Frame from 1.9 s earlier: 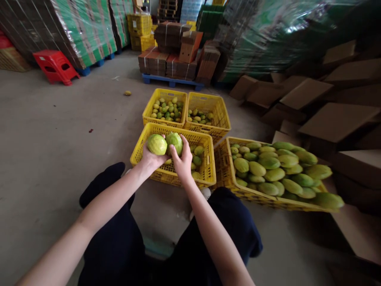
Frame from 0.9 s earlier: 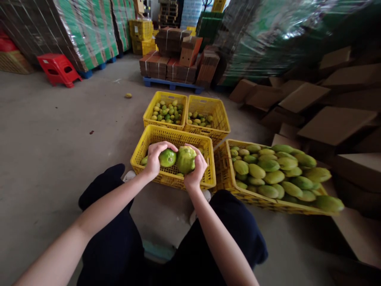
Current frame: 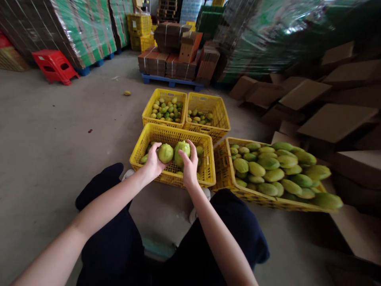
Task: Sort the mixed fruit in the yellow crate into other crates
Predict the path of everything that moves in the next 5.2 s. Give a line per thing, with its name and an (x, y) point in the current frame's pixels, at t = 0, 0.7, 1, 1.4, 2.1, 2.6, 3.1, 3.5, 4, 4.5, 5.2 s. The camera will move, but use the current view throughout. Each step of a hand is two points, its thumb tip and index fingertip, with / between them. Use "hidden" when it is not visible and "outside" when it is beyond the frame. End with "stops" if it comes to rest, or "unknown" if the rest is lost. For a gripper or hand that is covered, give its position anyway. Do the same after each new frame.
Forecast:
small green lemon: (166, 153) (172, 145) (173, 144) (174, 141) (171, 141) (172, 140) (172, 146) (172, 145) (169, 143) (170, 141) (169, 148)
large ridged yellow-green lemon: (182, 153) (188, 155) (188, 151) (195, 144) (191, 147) (193, 146) (191, 147) (191, 148) (188, 151) (194, 145) (182, 151)
left hand: (162, 143)/(163, 144) (169, 136)/(176, 145) (172, 136)/(175, 145) (178, 155)/(172, 133) (169, 152)/(172, 133) (169, 153)/(176, 127) (170, 154)/(183, 136) (176, 154)/(180, 133) (180, 157)/(169, 132) (180, 148)/(171, 136) (174, 154)/(173, 141)
right hand: (180, 149)/(185, 143) (193, 143)/(181, 150) (190, 142)/(189, 143) (187, 148)/(200, 134) (183, 152)/(194, 137) (179, 153)/(201, 144) (178, 155)/(199, 143) (178, 154)/(198, 144) (178, 158)/(196, 146) (185, 153)/(202, 140) (175, 155)/(189, 146)

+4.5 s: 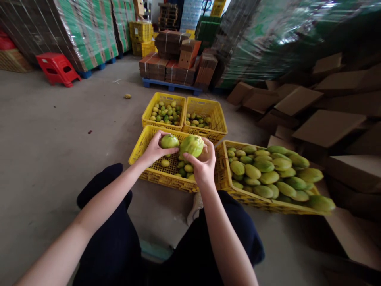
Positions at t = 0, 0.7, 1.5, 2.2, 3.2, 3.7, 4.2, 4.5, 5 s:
small green lemon: (169, 142) (168, 149) (169, 141) (165, 145) (166, 145) (162, 146) stops
large ridged yellow-green lemon: (192, 146) (180, 151) (197, 142) (189, 153) (188, 155) (188, 155) (186, 150) (184, 151) (183, 151)
left hand: (178, 149)/(169, 137) (173, 155)/(172, 143) (179, 147)/(170, 129) (161, 140)/(173, 137) (163, 133)/(171, 136) (160, 136)/(170, 138) (162, 141)/(171, 139) (160, 141)/(168, 140) (158, 138)/(166, 139)
right hand: (183, 153)/(199, 141) (173, 155)/(187, 146) (204, 142)/(202, 140) (196, 144)/(188, 143) (195, 142)/(188, 144) (193, 145)/(189, 144) (194, 143)/(183, 142) (191, 144)/(184, 142) (190, 145)/(184, 144)

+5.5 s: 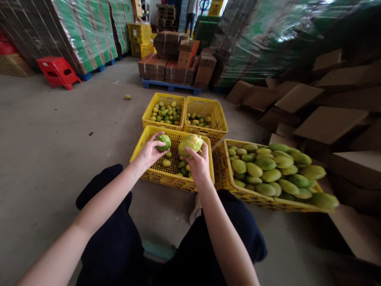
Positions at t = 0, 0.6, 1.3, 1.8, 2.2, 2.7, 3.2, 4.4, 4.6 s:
small green lemon: (163, 143) (165, 143) (163, 140) (165, 141) (166, 144) (161, 144) (164, 141) (166, 143) (168, 109)
large ridged yellow-green lemon: (190, 145) (186, 148) (185, 148) (186, 147) (184, 148) (187, 151) (188, 150) (201, 155) (200, 156)
left hand: (164, 145)/(163, 134) (174, 150)/(169, 136) (171, 144)/(165, 135) (173, 146)/(167, 135) (176, 149)/(169, 139) (156, 133)/(168, 143) (160, 126)/(171, 137) (163, 138)/(169, 149) (158, 126)/(162, 135)
right hand: (186, 148)/(197, 141) (177, 154)/(188, 139) (175, 153)/(186, 140) (177, 152)/(187, 141) (175, 153)/(183, 145) (194, 142)/(181, 148) (197, 145)/(181, 143) (216, 149)/(205, 146) (214, 150)/(203, 148)

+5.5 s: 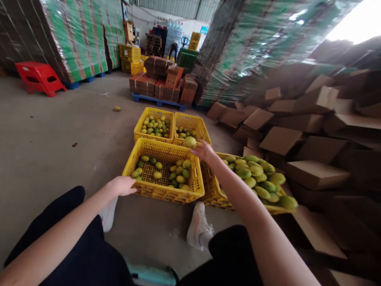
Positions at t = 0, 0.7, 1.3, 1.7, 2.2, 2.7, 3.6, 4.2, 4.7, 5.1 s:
large ridged yellow-green lemon: (190, 142) (190, 134) stops
large round yellowish lemon: hidden hidden hidden hidden hidden (173, 171) (175, 165) (179, 165) (180, 167) (177, 168)
left hand: (137, 190)/(135, 188) (141, 191)/(138, 187) (162, 158)/(160, 154) (154, 156)/(163, 159) (152, 159)/(162, 160) (147, 156)/(155, 156) (154, 147)/(165, 156) (160, 153)/(167, 159) (162, 155)/(167, 161) (157, 150)/(164, 152)
right hand: (200, 138)/(196, 140) (180, 177)/(182, 173) unknown

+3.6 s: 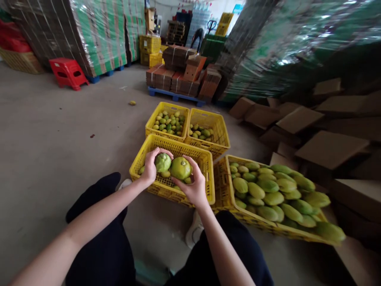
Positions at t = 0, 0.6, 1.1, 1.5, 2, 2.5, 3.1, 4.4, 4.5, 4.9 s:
bumpy green lemon: (163, 163) (166, 167) (167, 169) (163, 161) (165, 162) (166, 163) stops
large round yellowish lemon: (180, 168) (184, 170) (185, 172) (182, 172) (180, 173) (181, 173) (184, 176) (179, 182) (178, 184) (182, 179)
left hand: (159, 147)/(170, 158) (165, 154)/(171, 162) (167, 157)/(171, 163) (163, 150)/(170, 153) (161, 150)/(164, 153) (163, 153)/(167, 153) (167, 144)/(179, 144) (179, 159)/(180, 157) (177, 158)/(178, 158) (169, 146)/(168, 151)
right hand: (172, 176)/(182, 157) (185, 177)/(184, 162) (188, 179)/(184, 164) (173, 173)/(185, 156) (183, 161)/(181, 167) (185, 160)/(179, 167) (177, 174)/(187, 165) (166, 188)/(177, 171) (165, 191)/(175, 174) (169, 184)/(187, 166)

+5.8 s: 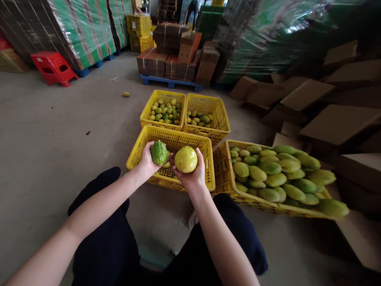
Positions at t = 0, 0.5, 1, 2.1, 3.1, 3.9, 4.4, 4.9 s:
bumpy green lemon: (159, 153) (158, 151) (155, 150) (164, 154) (157, 142) (171, 168) stops
large round yellowish lemon: (186, 160) (179, 164) (185, 161) (188, 160) (186, 155) (191, 160) stops
left hand: (156, 142)/(159, 143) (156, 139)/(158, 143) (153, 140)/(160, 141) (166, 141)/(172, 145) (169, 154)/(161, 129) (171, 173)/(174, 157) (173, 174)/(176, 161) (173, 170)/(180, 160)
right hand: (196, 146)/(185, 151) (185, 150)/(179, 154) (191, 153)/(184, 153) (195, 150)/(187, 151) (174, 161)/(193, 146) (180, 165)/(194, 154) stops

